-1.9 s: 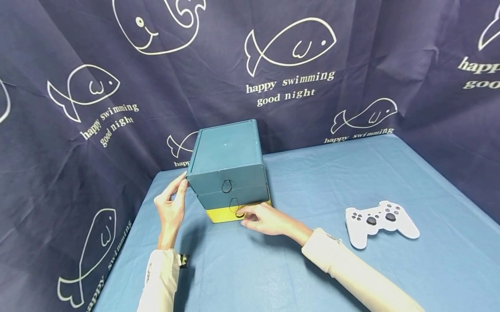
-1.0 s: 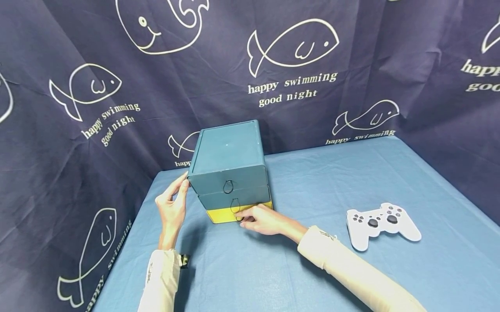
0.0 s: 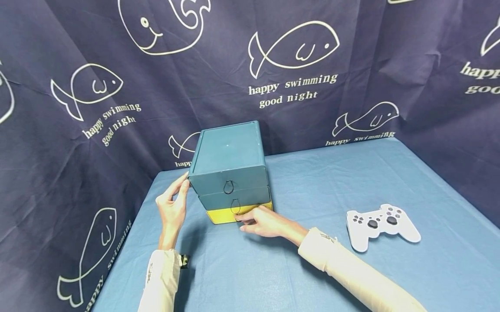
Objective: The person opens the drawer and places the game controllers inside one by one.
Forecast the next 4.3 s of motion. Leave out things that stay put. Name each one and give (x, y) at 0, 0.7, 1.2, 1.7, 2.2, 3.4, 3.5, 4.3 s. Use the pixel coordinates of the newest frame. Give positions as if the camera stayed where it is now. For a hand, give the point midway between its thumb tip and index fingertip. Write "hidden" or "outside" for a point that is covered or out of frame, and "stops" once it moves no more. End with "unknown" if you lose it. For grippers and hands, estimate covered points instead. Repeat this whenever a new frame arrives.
yellow plastic drawer: (233, 214) (237, 219) (238, 222) (239, 224) (239, 228) (240, 233) stops
right hand: (241, 224) (243, 233) (243, 241) (243, 249) (243, 257) (243, 272) (243, 273) (248, 274)

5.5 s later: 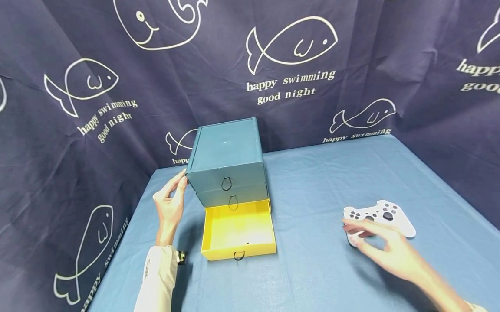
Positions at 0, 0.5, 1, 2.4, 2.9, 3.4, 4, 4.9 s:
white game controller: (378, 215) (378, 215) (378, 215) (370, 219) (369, 218) (353, 221) (342, 220) (315, 218)
right hand: (354, 233) (402, 211) (408, 214) (397, 224) (397, 224) (383, 227) (373, 227) (346, 224)

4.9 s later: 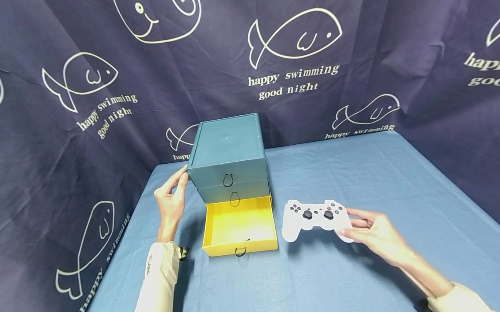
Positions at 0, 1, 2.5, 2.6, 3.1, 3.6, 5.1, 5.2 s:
white game controller: (317, 216) (282, 214) (257, 215) (257, 215) (256, 215) (255, 215) (248, 221) (248, 221)
right hand: (348, 221) (311, 218) (283, 214) (283, 214) (282, 215) (278, 215) (269, 219) (268, 220)

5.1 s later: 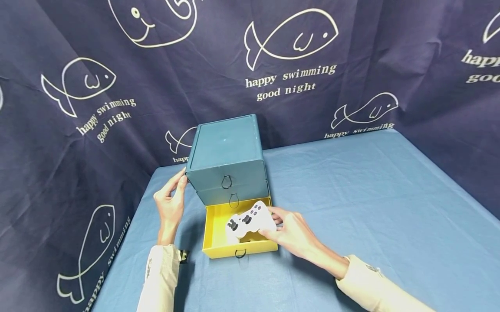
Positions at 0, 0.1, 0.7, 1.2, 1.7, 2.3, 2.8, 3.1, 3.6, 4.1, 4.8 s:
right hand: (268, 220) (267, 221) (263, 225) (262, 226) (256, 250) (249, 262) (244, 261) (242, 261) (242, 261) (242, 255) (243, 247)

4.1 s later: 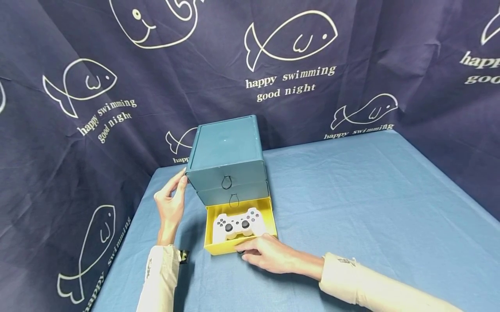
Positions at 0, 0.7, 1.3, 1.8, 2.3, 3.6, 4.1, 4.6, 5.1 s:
yellow plastic drawer: (234, 243) (233, 236) (233, 230) (233, 226) (233, 224) (233, 217) (233, 214) (233, 212) (233, 209)
right hand: (242, 255) (242, 247) (241, 240) (241, 236) (242, 233) (241, 224) (241, 221) (241, 218) (241, 215)

